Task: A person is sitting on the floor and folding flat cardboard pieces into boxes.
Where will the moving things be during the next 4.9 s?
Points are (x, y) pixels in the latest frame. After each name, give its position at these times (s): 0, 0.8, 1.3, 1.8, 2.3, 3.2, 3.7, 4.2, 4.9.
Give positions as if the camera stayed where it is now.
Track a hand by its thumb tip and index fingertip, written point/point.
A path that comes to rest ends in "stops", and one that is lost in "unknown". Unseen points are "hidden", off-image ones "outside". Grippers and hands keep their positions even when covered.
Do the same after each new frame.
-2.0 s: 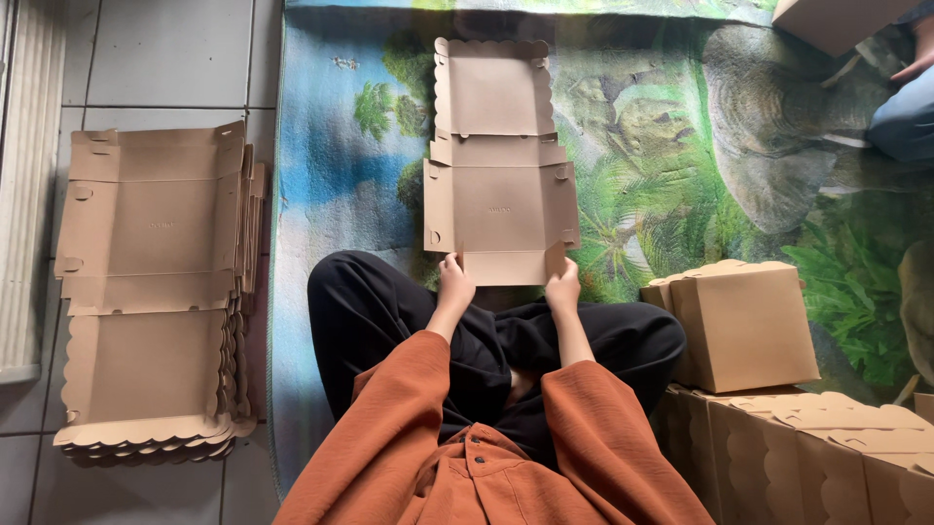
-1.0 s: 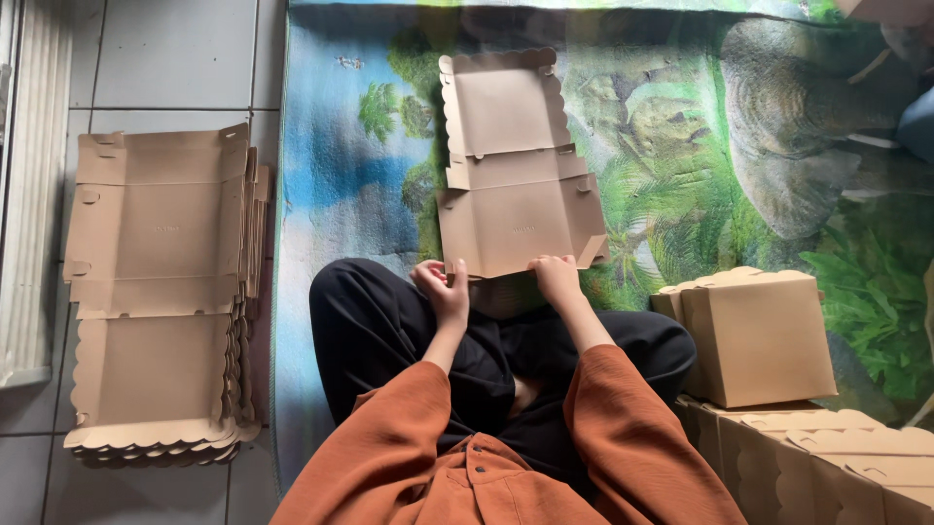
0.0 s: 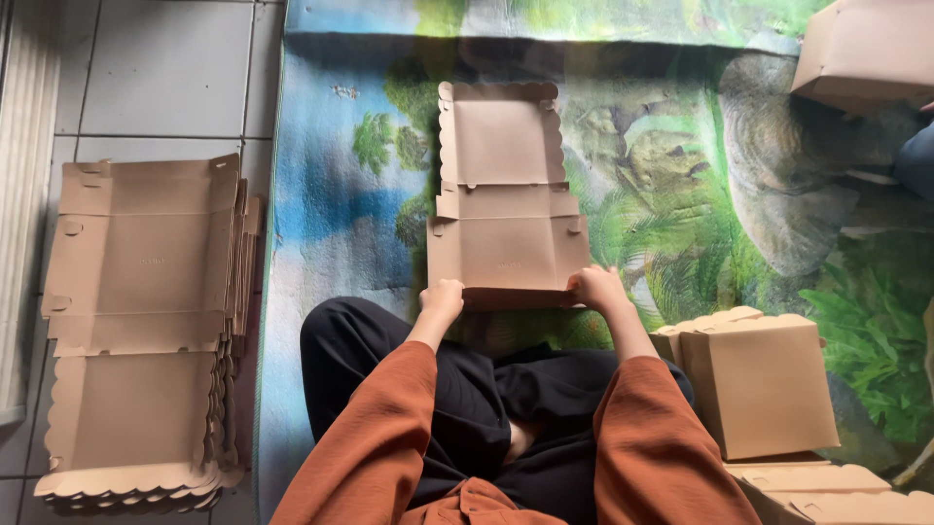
left hand: (456, 297)/(462, 297) (453, 295)/(459, 295) (455, 298)/(455, 294) (508, 331)/(522, 301) (509, 336)/(510, 294) (409, 270)/(407, 256) (449, 284)/(436, 280) (447, 281)/(439, 279) (454, 289)/(432, 273)
right hand: (565, 303)/(570, 295) (559, 308)/(562, 287) (558, 306)/(577, 300) (554, 304)/(576, 299) (534, 339)/(526, 289) (447, 313)/(445, 286) (464, 322)/(464, 320) (478, 309)/(486, 307) (475, 306)/(483, 305)

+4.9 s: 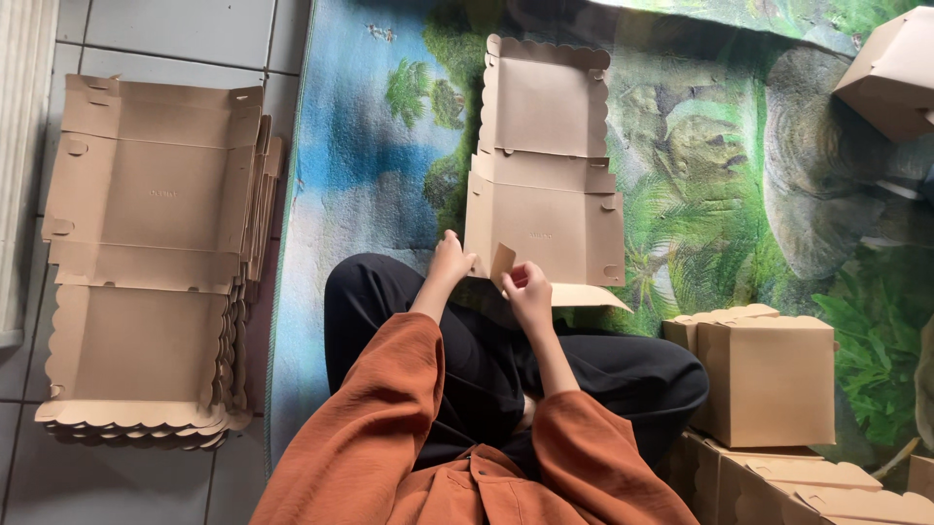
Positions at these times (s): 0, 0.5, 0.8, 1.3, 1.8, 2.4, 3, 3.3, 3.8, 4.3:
flat brown cardboard box blank: (543, 175) (541, 173) (517, 158) (523, 182) (518, 210) (513, 214) (513, 212) (513, 211) (520, 214) (512, 220)
left hand: (476, 257)/(455, 238) (468, 222)/(462, 220) (507, 250)/(496, 242) (524, 246)/(515, 250) (514, 287)/(512, 276) (544, 292)/(555, 273) (555, 301)/(555, 268) (553, 283)/(557, 265) (477, 294)/(486, 257) (489, 256)/(491, 255)
right hand: (502, 276)/(510, 276) (526, 321)/(501, 288) (514, 266)/(528, 242) (554, 279)/(538, 270) (595, 280)/(583, 271) (557, 295)/(559, 267) (586, 313)/(602, 273) (586, 310)/(602, 273) (543, 253)/(535, 234) (541, 290)/(533, 280)

